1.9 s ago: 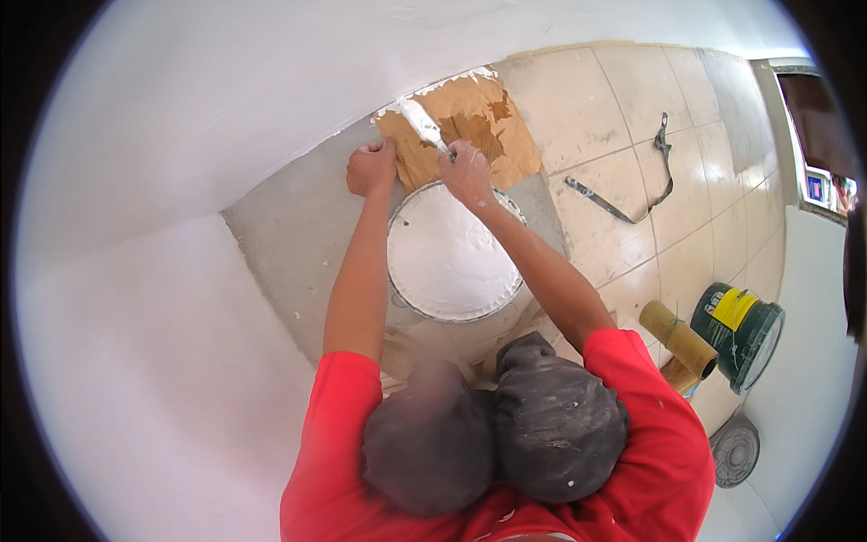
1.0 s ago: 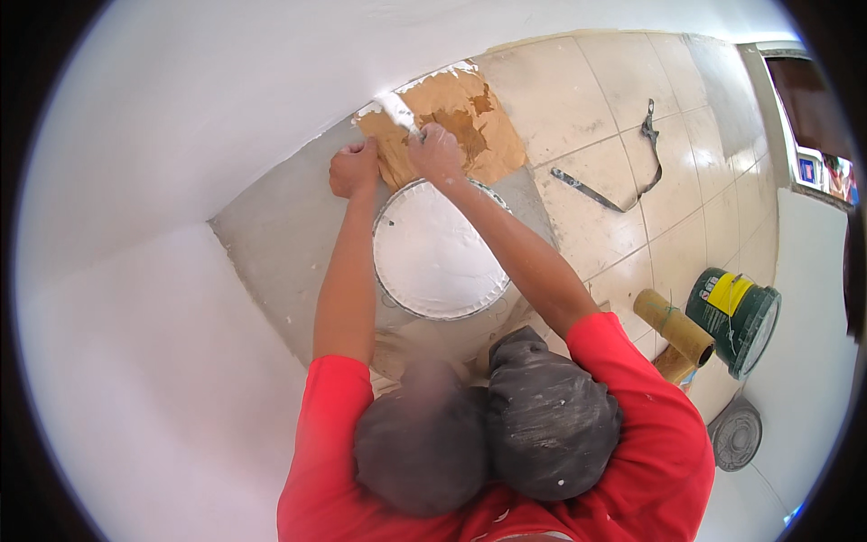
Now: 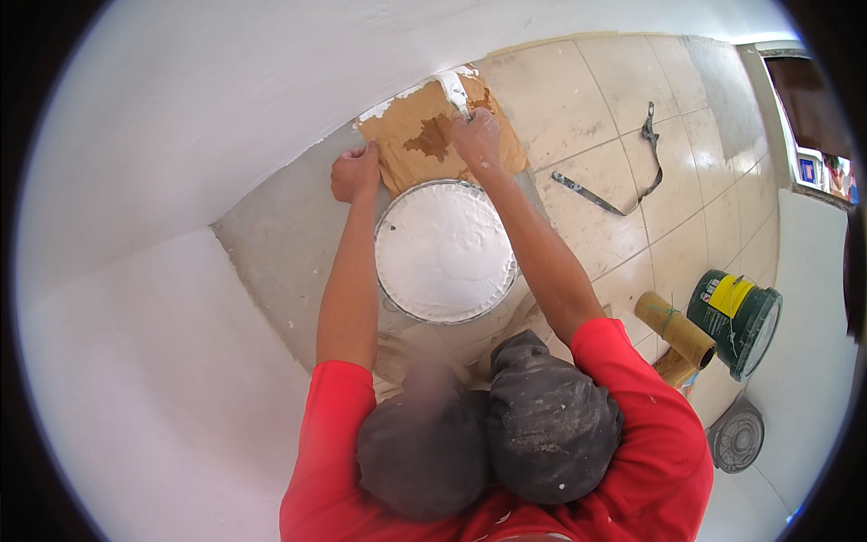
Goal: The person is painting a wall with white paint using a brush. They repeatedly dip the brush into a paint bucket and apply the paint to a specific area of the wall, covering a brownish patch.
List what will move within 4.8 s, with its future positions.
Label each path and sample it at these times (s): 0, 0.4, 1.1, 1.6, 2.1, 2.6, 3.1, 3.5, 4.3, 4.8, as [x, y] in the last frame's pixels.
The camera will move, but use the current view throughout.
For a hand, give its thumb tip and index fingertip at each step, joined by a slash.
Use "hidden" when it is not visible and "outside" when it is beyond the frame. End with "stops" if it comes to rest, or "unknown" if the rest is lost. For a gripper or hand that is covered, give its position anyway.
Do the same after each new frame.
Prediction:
paint brush: [458, 99] [428, 107] [446, 98] [452, 98] [434, 102] [459, 95] [390, 127] [406, 127] [435, 101] [475, 96]
right hand: [459, 116]/[467, 122] [435, 122]/[445, 125] [454, 118]/[465, 119] [456, 116]/[465, 124] [438, 122]/[446, 126] [456, 116]/[467, 118] [401, 142]/[412, 139] [416, 145]/[426, 152] [439, 121]/[448, 127] [481, 117]/[490, 119]

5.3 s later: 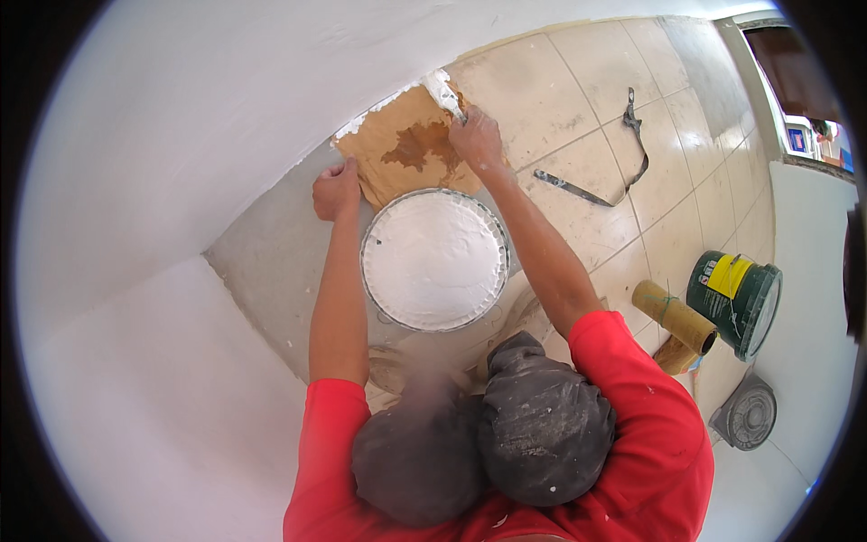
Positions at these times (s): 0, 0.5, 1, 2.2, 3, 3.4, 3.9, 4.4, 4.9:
paint brush: [448, 99] [453, 94] [419, 111] [432, 100] [377, 130] [493, 119] [523, 118] [567, 156] [578, 137]
black strap: [625, 192] [625, 192] [625, 192] [625, 192] [625, 192] [625, 192] [625, 192] [625, 198] [610, 170]
left hand: [352, 158]/[344, 173] [354, 157]/[344, 172] [353, 160]/[345, 173] [354, 158]/[347, 169] [351, 159]/[347, 170] [355, 174]/[349, 180] [320, 277]/[318, 280] [320, 300]/[322, 300] [456, 261]/[451, 227]
right hand: [457, 120]/[466, 118] [454, 113]/[464, 114] [432, 131]/[442, 129] [435, 117]/[446, 117] [397, 147]/[409, 149] [498, 152]/[514, 155] [523, 151]/[531, 150] [569, 189]/[578, 185] [558, 193]/[572, 189]

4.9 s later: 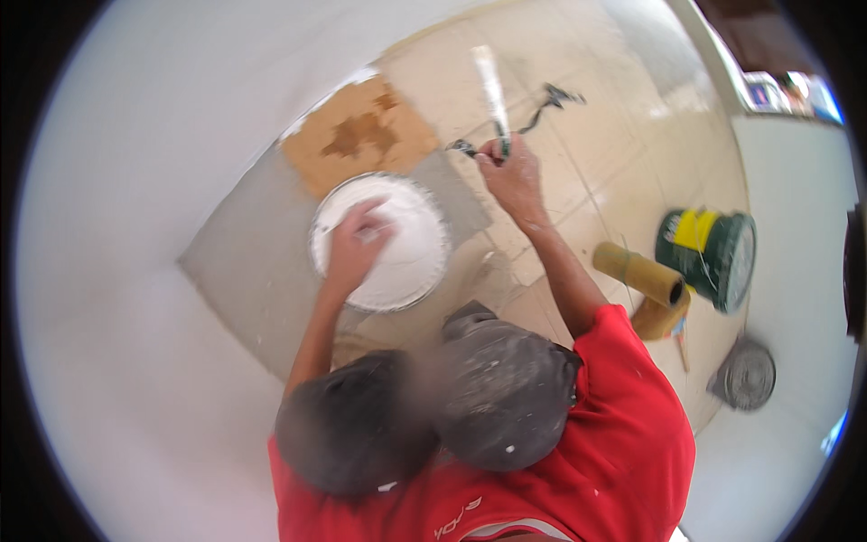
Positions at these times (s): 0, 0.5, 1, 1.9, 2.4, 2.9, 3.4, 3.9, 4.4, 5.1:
paint brush: [494, 102] [485, 90] [510, 94] [427, 72] [429, 72] [468, 74] [504, 61] [502, 69] [491, 67] [491, 65]
brown cardboard sheet: [358, 134] [358, 134] [358, 134] [356, 134] [356, 131] [386, 124] [418, 106] [404, 109] [398, 98] [396, 95]
open bucket of white paint: [383, 244] [383, 244] [383, 244] [383, 244] [381, 242] [379, 244] [379, 214] [413, 201] [417, 187] [427, 172]
black strap: [528, 126] [450, 168] [197, 377] [254, 326] stops
left hand: [391, 231]/[384, 201] [434, 141]/[434, 142] [169, 458]/[160, 446] [313, 295]/[318, 293] [322, 287]/[327, 286] [321, 292]/[322, 283] [313, 258]/[316, 250] [350, 230]/[354, 223] [355, 222]/[357, 216] [359, 204]/[368, 203]
right hand: [482, 157]/[496, 150] [468, 143]/[476, 137] [489, 136]/[499, 140] [421, 109]/[433, 109] [427, 106]/[432, 107] [454, 111]/[463, 112] [483, 93]/[490, 95] [478, 100]/[488, 105] [471, 103]/[480, 101] [468, 96]/[476, 97]

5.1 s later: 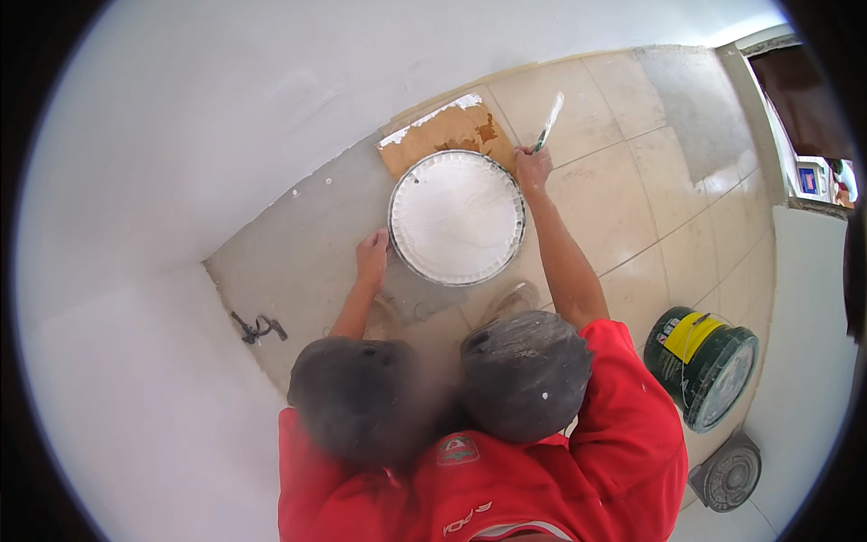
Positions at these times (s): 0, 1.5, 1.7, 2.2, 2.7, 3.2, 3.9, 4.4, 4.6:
paint brush: [549, 123] [555, 130] [554, 127] [558, 129] [555, 128] [544, 117] [496, 175] [479, 190] [493, 184]
left hand: [384, 230]/[393, 230] [387, 164]/[386, 170] [387, 161]/[385, 168] [389, 159]/[387, 167] [387, 161]/[385, 168] [389, 159]/[390, 163] [370, 196]/[370, 203] [375, 296]/[372, 295] [376, 292]/[374, 292]
right hand: [518, 149]/[525, 152] [521, 158]/[531, 159] [521, 155]/[530, 155] [520, 154]/[533, 156] [518, 153]/[531, 156] [520, 137]/[532, 151] [525, 174]/[525, 170] [500, 189]/[501, 189] [515, 184]/[518, 179]

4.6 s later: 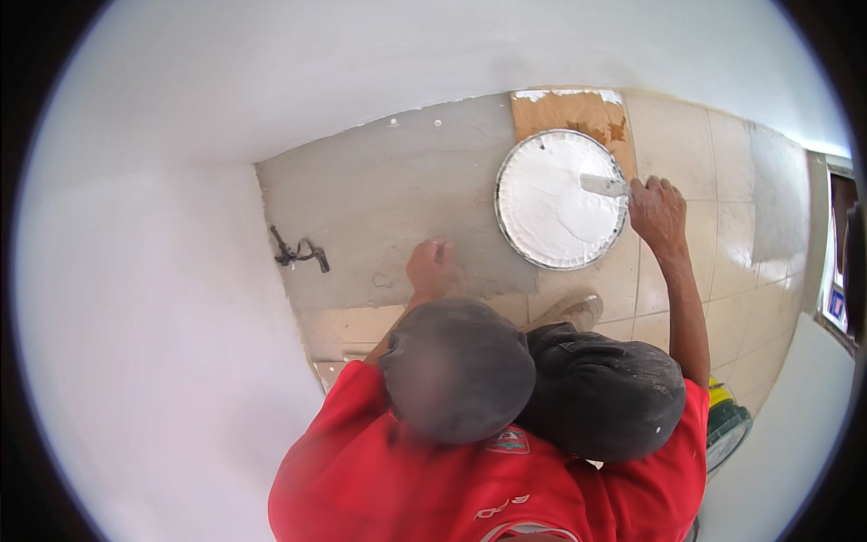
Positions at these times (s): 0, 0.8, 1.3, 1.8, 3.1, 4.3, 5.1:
paint brush: [612, 187] [611, 183] [575, 139] [557, 118] [543, 116] [563, 109] [603, 116]
left hand: [448, 246]/[443, 245] [444, 244]/[441, 243] [441, 220]/[435, 221] [513, 127]/[514, 110] [506, 107]/[498, 109] [514, 121]/[505, 118] [514, 126]/[511, 120]
right hand: [633, 197]/[637, 192] [632, 196]/[635, 198] [591, 165]/[599, 169] [571, 146]/[583, 143] [559, 140]/[569, 138] [562, 130]/[572, 134] [601, 137]/[609, 139]

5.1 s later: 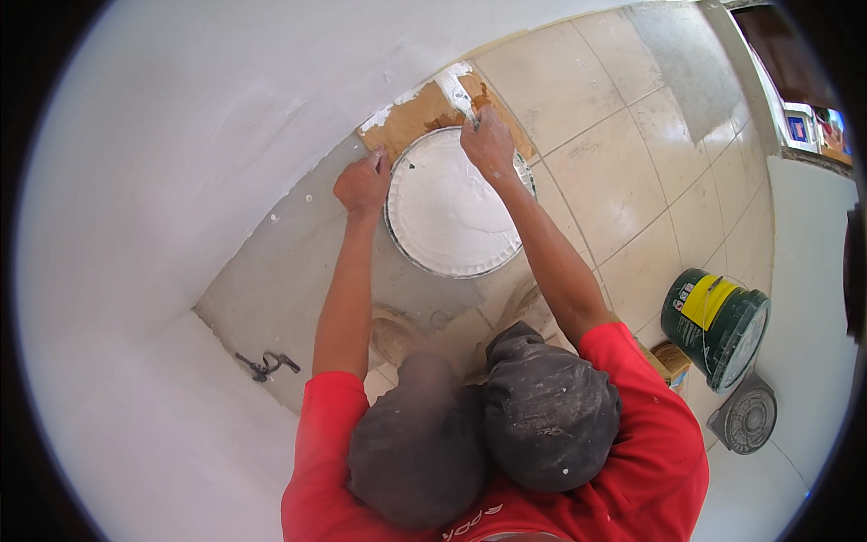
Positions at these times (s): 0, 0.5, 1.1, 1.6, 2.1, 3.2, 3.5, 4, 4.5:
paint brush: [461, 99] [458, 91] [397, 129] [425, 118] [380, 140] [387, 146] [405, 132] [369, 155] [385, 144]
left hand: [383, 158]/[379, 152] [386, 156]/[381, 157] [382, 160]/[376, 157] [372, 146]/[366, 152] [351, 181]/[345, 189] [373, 302]/[361, 297] stops
right hand: [468, 121]/[479, 117] [465, 110]/[475, 108] [417, 143]/[425, 136] [443, 136]/[450, 132] [399, 151]/[409, 147] [402, 163]/[413, 165] [416, 156]/[426, 157] [388, 176]/[395, 168] [400, 163]/[410, 158]

